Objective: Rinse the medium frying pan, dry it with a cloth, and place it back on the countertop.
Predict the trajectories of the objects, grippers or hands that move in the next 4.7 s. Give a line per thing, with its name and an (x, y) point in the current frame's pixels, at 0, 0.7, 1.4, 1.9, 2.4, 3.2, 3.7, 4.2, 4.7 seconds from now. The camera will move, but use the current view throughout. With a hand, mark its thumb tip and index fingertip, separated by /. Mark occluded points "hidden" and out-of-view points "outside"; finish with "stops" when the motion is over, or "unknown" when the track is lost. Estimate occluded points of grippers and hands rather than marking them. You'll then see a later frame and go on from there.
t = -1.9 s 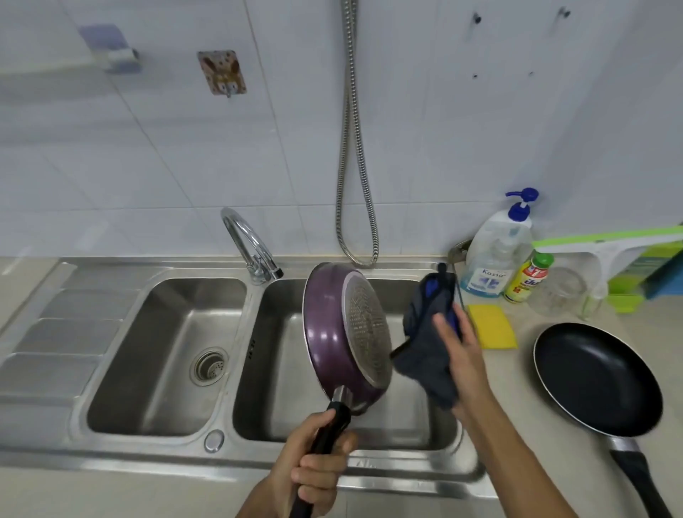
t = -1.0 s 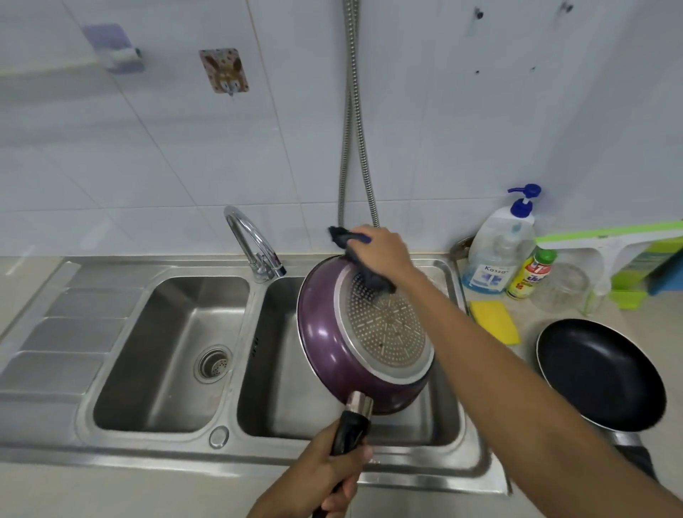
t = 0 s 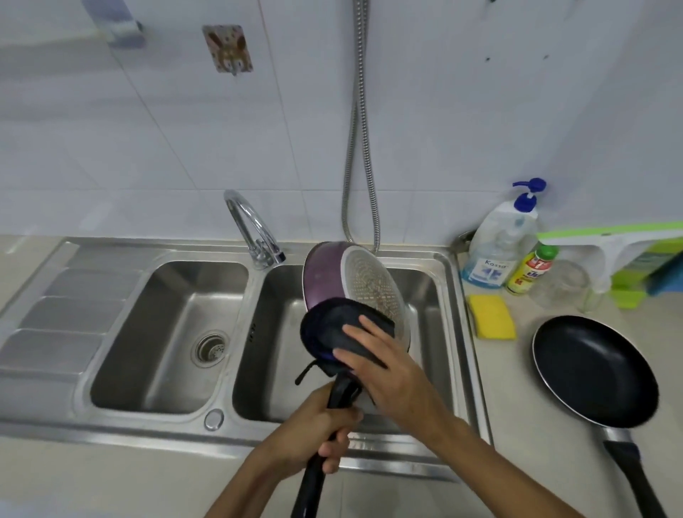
purple frying pan with black interior (medium): (355, 299) (343, 326) (348, 333) (379, 327) (378, 321) (380, 326) (378, 331) (370, 356) (507, 426)
dark blue cloth: (339, 333) (392, 335) (387, 321) (362, 312) (344, 368) (509, 423) (515, 435) stops
left hand: (361, 417)/(356, 408) (324, 428)/(310, 413) (325, 433)/(311, 386) (340, 419)/(338, 376) (337, 414)/(337, 408) (358, 424)/(350, 390) (387, 420)/(383, 423) (405, 490)/(396, 473) outside
right hand: (355, 363)/(339, 345) (384, 322)/(379, 304) (388, 319)/(367, 305) (360, 305)/(347, 293) (341, 344)/(326, 335) (487, 428)/(494, 409) (390, 473)/(389, 439) outside outside

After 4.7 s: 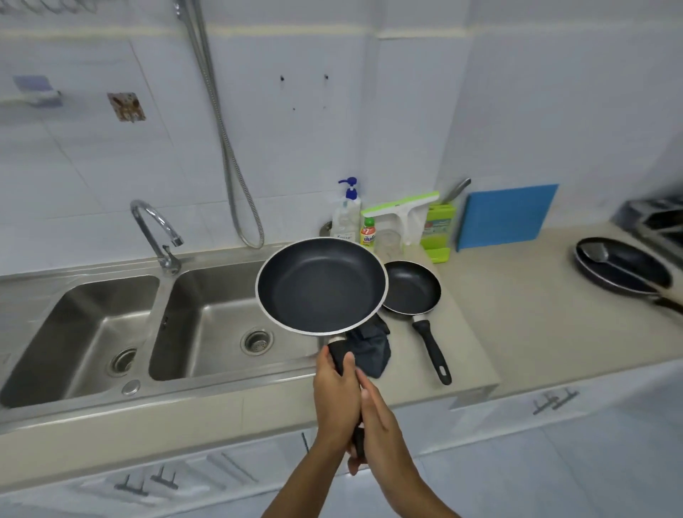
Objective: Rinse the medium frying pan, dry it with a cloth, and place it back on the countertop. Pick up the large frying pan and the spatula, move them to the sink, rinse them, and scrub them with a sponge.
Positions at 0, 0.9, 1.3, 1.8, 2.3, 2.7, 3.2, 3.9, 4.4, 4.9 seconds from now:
purple frying pan with black interior (medium): (321, 286) (535, 273) (535, 271) (536, 273) (530, 280) (526, 283) stops
metal spatula with wooden handle: (624, 269) (624, 269) (624, 269) (624, 269) (624, 269) (624, 269) (624, 269) (624, 269) (624, 269) (637, 276)
left hand: (348, 352)/(347, 346) (581, 317)/(576, 314) (582, 305)/(572, 301) (585, 307)/(571, 302) (579, 318)/(558, 314) (572, 328)/(551, 321) (567, 331)/(549, 324) (591, 322)/(566, 324) outside/(657, 300) (682, 285)/outside
right hand: (363, 386)/(355, 366) (604, 339)/(585, 327) (607, 322)/(592, 313) (610, 326)/(599, 313) (604, 334)/(581, 337) (593, 336)/(575, 349) (590, 341)/(574, 349) (609, 328)/(598, 320) outside outside

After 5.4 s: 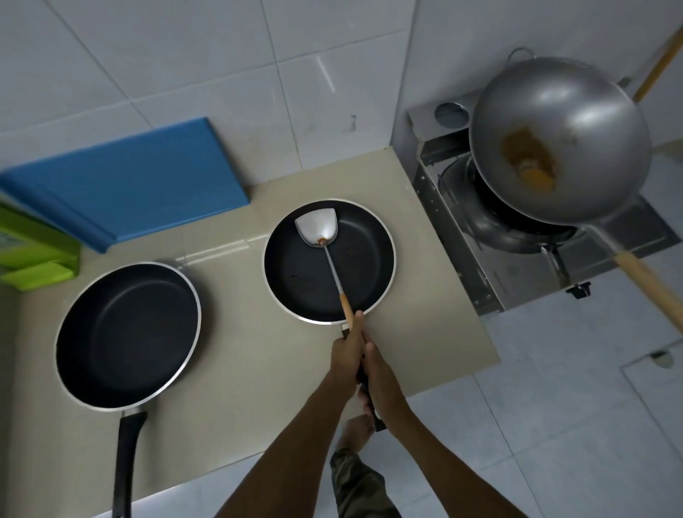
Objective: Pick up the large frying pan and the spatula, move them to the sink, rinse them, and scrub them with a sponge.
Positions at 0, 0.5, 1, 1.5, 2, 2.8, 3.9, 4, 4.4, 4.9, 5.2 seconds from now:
large black frying pan: (329, 262) (318, 270) (114, 356) outside outside outside outside outside outside outside outside
metal spatula with wooden handle: (335, 278) (323, 286) (140, 368) outside outside outside outside outside outside outside outside
left hand: (361, 315)/(373, 344) (352, 341)/(360, 367) (171, 456)/(185, 496) outside outside outside unknown
right hand: (359, 343)/(343, 374) (358, 378)/(338, 396) outside outside outside outside outside outside outside outside outside

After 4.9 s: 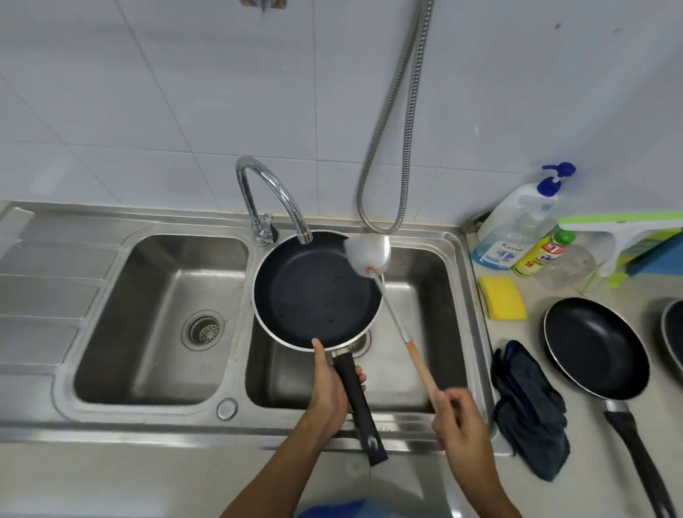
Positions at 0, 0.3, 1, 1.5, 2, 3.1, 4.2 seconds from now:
large black frying pan: (317, 290) (318, 292) (321, 290) (322, 287) (318, 287) (319, 289) (341, 303)
metal spatula with wooden handle: (397, 320) (426, 353) (415, 336) (419, 351) stops
chrome faucet lever: (266, 230) (266, 230) (266, 230) (266, 230) (266, 222) (267, 244) (268, 229)
left hand: (317, 337)/(354, 363) (319, 337)/(354, 364) (324, 337)/(360, 363) (359, 333)/(353, 372) (286, 234)/(282, 212) (263, 274)/(269, 252) (350, 367)/(342, 402)
right hand: (438, 398)/(437, 410) (447, 399)/(449, 413) (408, 368)/(421, 362) (351, 373)/(346, 383) (348, 373)/(346, 388) (350, 376)/(349, 392) (381, 408)/(371, 424)

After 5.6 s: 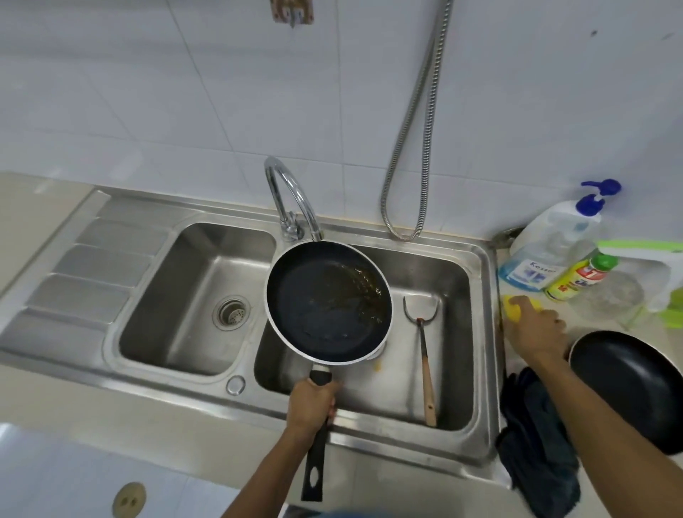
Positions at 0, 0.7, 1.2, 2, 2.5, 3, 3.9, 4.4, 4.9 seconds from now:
large black frying pan: (329, 302) (322, 306) (324, 305) (326, 294) (335, 304) (336, 309) (351, 310) (348, 303) (339, 303)
yellow sponge: (519, 309) (444, 303) (377, 288) (357, 296) (361, 310) (359, 300) (362, 306) (368, 316) (325, 334)
left hand: (337, 388)/(334, 401) (315, 376)/(302, 390) (306, 369)/(293, 387) (305, 379)/(290, 384) (315, 388)/(298, 398) (318, 396)/(301, 409) (323, 394)/(307, 402) (331, 383)/(313, 391) (327, 385)/(314, 393)
right hand: (506, 318)/(519, 304) (440, 318)/(447, 292) (378, 304)/(382, 280) (368, 310)/(361, 284) (373, 328)/(366, 299) (364, 316)/(369, 315) (374, 326)/(367, 296) (378, 337)/(371, 307) (328, 324)/(340, 343)

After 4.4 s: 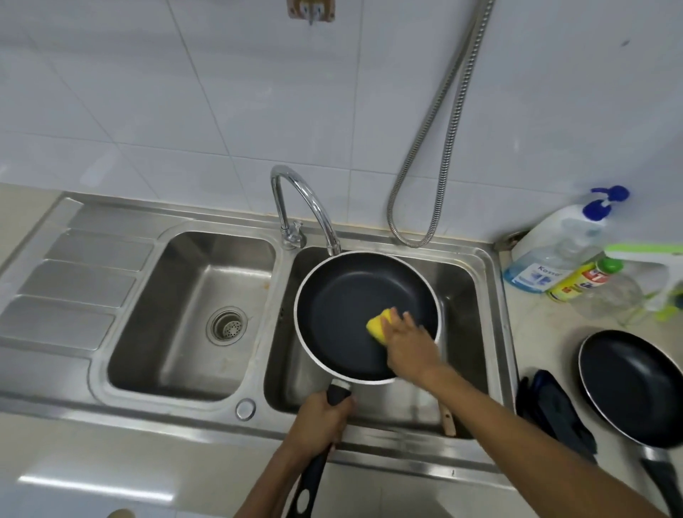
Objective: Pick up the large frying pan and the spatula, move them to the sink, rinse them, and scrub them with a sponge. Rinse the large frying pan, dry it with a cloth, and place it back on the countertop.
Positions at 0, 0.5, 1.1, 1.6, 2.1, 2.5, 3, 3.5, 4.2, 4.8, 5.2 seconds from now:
large black frying pan: (367, 317) (355, 316) (362, 326) (363, 315) (349, 301) (343, 298) (346, 299) (345, 297) (346, 299) (345, 302) (371, 309)
yellow sponge: (381, 326) (347, 352) (524, 299) (527, 311) stops
chrome faucet lever: (296, 234) (296, 234) (296, 234) (296, 234) (296, 234) (296, 234) (296, 234) (299, 233) (300, 258) stops
left hand: (355, 402)/(338, 414) (348, 403)/(338, 414) (366, 411)/(350, 420) (380, 389)/(375, 410) (391, 356)/(406, 382) (390, 355)/(404, 373) (326, 302)/(316, 298) (302, 252)/(304, 236) (318, 303)/(304, 287) (391, 369)/(398, 382) (424, 380)/(430, 392)
right hand: (394, 348)/(384, 316) (350, 342)/(364, 361) (516, 312)/(527, 312) (432, 355)/(436, 363) (393, 417)/(389, 437) (392, 373)/(378, 383) (388, 385)/(391, 368) (387, 384)/(393, 365) (387, 389)/(393, 370) (389, 385)/(391, 388) (423, 398)/(425, 399)

